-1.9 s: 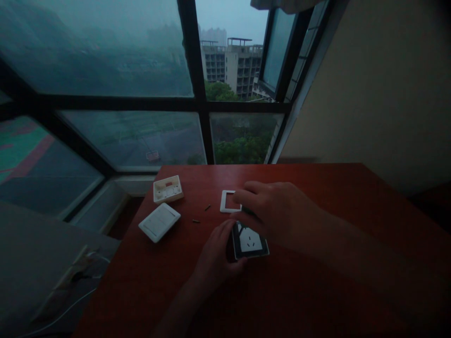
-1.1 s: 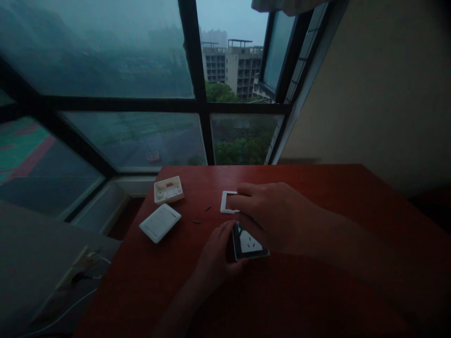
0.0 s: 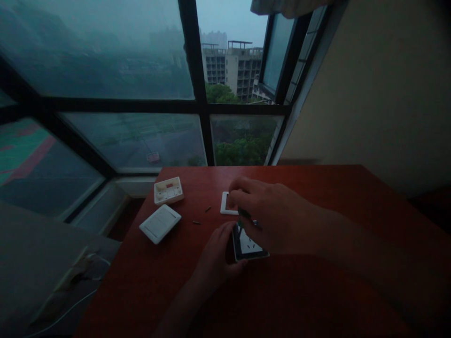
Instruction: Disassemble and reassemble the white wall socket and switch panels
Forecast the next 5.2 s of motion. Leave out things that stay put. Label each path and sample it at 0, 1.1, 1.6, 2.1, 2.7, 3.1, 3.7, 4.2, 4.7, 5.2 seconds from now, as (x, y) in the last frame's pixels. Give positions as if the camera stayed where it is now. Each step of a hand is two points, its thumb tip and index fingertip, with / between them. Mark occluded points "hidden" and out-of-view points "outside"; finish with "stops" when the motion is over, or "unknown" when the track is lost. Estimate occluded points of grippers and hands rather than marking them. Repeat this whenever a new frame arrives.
right hand: (242, 216)/(233, 211) (239, 226)/(232, 217) (237, 218)/(228, 210) (235, 211)/(238, 207) (251, 223)/(241, 213) (247, 219)/(239, 208) (237, 218)/(241, 209) stops

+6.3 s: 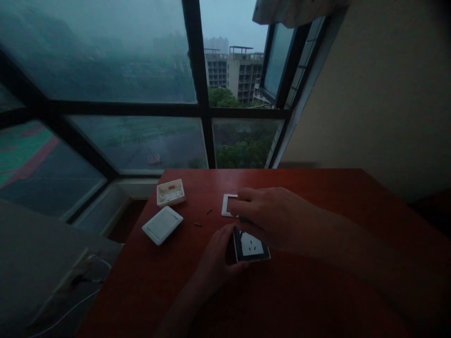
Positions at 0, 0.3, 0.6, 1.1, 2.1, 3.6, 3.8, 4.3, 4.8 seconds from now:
green-handled screwdriver: (244, 220) (244, 218) (243, 221) (271, 215) (273, 227) (266, 234) stops
white socket cover frame: (233, 206) (233, 206) (233, 206) (233, 206) (235, 202) (253, 240) stops
left hand: (245, 265)/(239, 228) (244, 265)/(239, 227) (245, 264)/(241, 229) (243, 265)/(236, 225) (228, 213)/(233, 213) (242, 256)/(238, 223) (241, 254)/(237, 222) (238, 241)/(236, 221) (237, 242)/(235, 221)
right hand: (242, 222)/(236, 220) (238, 221)/(234, 212) (236, 222)/(232, 214) (284, 214)/(283, 215) (270, 233)/(268, 234) (262, 242)/(259, 228) (262, 242)/(259, 228) (259, 239)/(258, 227) (259, 238)/(257, 227)

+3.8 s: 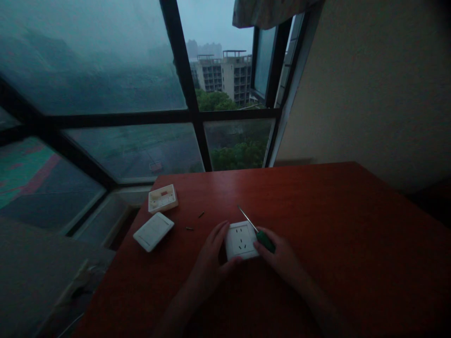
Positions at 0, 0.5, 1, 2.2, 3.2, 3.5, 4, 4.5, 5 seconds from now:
green-handled screwdriver: (259, 234) (258, 233) (258, 233) (296, 240) (271, 239) (247, 229) (255, 224) stops
white wall socket: (242, 241) (241, 240) (241, 240) (269, 213) (278, 207) stops
white socket cover frame: (242, 241) (241, 240) (241, 240) (269, 212) (278, 207) stops
left hand: (236, 257)/(230, 224) (232, 244)/(229, 223) (231, 244)/(228, 223) (270, 229)/(263, 200) (244, 244)/(248, 246) (230, 259)/(236, 262) (186, 237)/(189, 230) (170, 239)/(155, 215) (167, 237)/(154, 215)
right hand: (256, 243)/(254, 229) (253, 240)/(253, 228) (253, 240)/(252, 228) (292, 245)/(288, 239) (271, 246)/(264, 239) (250, 236)/(244, 227) (253, 231)/(250, 226) stops

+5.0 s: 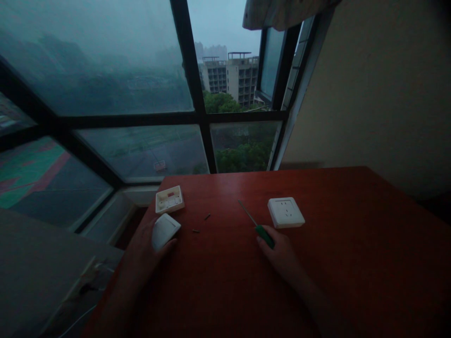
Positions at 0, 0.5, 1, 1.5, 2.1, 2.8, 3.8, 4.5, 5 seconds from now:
open white mounting box: (170, 200) (170, 200) (170, 197) (210, 208) (242, 243) (246, 246) stops
switch panel body: (163, 232) (163, 232) (160, 233) (160, 233) (160, 233) (160, 233) (164, 231) (165, 232) (200, 243)
white switch cover frame: (163, 231) (163, 231) (160, 232) (160, 232) (160, 232) (160, 232) (164, 230) (165, 231) (200, 242)
white switch rocker: (166, 228) (166, 228) (164, 229) (164, 229) (164, 229) (164, 229) (166, 228) (167, 229) (203, 241)
white switch rocker: (159, 236) (159, 237) (156, 237) (156, 237) (156, 237) (156, 237) (162, 237) (161, 236) (194, 248)
left hand: (172, 238)/(160, 215) (172, 238)/(159, 218) (183, 200)/(172, 189) (217, 220)/(214, 194) (240, 262)/(237, 221) (234, 267)/(236, 234) (175, 235)/(162, 214) (172, 236)/(161, 217) (202, 254)/(200, 223)

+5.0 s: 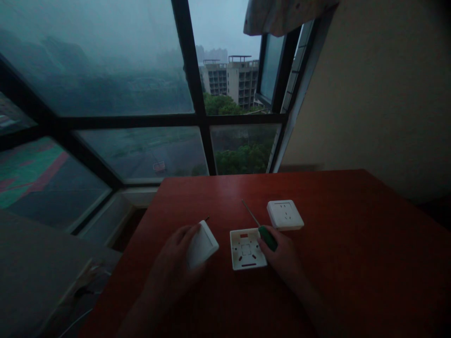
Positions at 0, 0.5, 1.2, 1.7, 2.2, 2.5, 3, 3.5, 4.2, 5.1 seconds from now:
green-handled screwdriver: (262, 230) (270, 227) (273, 243) (272, 309) (271, 309) (269, 304) (270, 303) (274, 300) (281, 295) (257, 275)
open white mounting box: (248, 249) (256, 244) stops
switch panel body: (199, 246) (224, 254) (222, 255) (224, 255) (227, 258) (228, 259) (226, 262) (226, 262) (229, 270) (230, 275)
white switch cover frame: (199, 245) (224, 253) (222, 254) (224, 254) (227, 255) (228, 255) (212, 225) (230, 218) stops
white switch rocker: (202, 244) (227, 253) (225, 253) (227, 253) (230, 256) (230, 257) (231, 258) (231, 258) (234, 267) (235, 273)
white switch rocker: (193, 251) (218, 259) (217, 260) (219, 260) (223, 261) (223, 261) (220, 262) (220, 262) (225, 274) (226, 279)
left hand: (201, 257)/(199, 225) (222, 274)/(227, 237) (223, 277)/(225, 237) (226, 275)/(225, 237) (229, 273)/(229, 238) (232, 274)/(229, 237) (219, 237)/(214, 211) (233, 229)/(231, 204) (234, 293)/(235, 248) (236, 301)/(238, 255)
right hand: (262, 239)/(259, 230) (269, 234)/(267, 224) (273, 254)/(268, 239) (282, 328)/(269, 300) (279, 324)/(269, 299) (272, 312)/(264, 301) (273, 312)/(270, 299) unknown

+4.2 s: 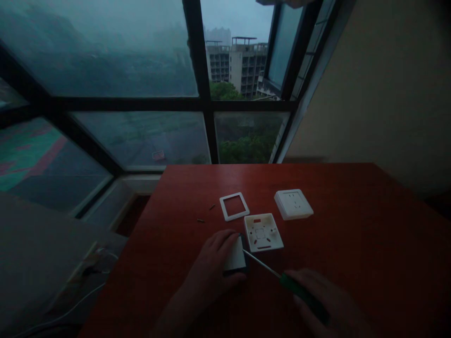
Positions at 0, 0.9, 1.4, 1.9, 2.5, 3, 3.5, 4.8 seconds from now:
green-handled screwdriver: (285, 280) (265, 261) (271, 249) (278, 250) (290, 269) (290, 281) (290, 285) (276, 257)
switch panel body: (233, 255) (235, 260) (236, 260) (238, 263) (236, 262) (238, 265) (235, 265) (243, 260)
white switch rocker: (238, 253) (239, 258) (240, 258) (237, 262) (243, 260) (239, 264) (227, 221) (235, 205)
white switch rocker: (230, 259) (231, 264) (231, 264) (230, 267) (232, 265) (231, 268) (227, 265) (235, 259)
left hand: (238, 277)/(240, 235) (240, 283)/(243, 242) (241, 282)/(244, 242) (242, 281)/(246, 250) (242, 283)/(244, 241) (242, 286)/(244, 247) (230, 230)/(229, 206) (238, 277)/(240, 240)
right hand: (300, 296)/(285, 276) (284, 285)/(279, 283) (288, 254)/(286, 261) (287, 257)/(282, 262) (300, 276)/(286, 267) (300, 293)/(286, 276) (301, 296)/(284, 280) (284, 262)/(281, 267)

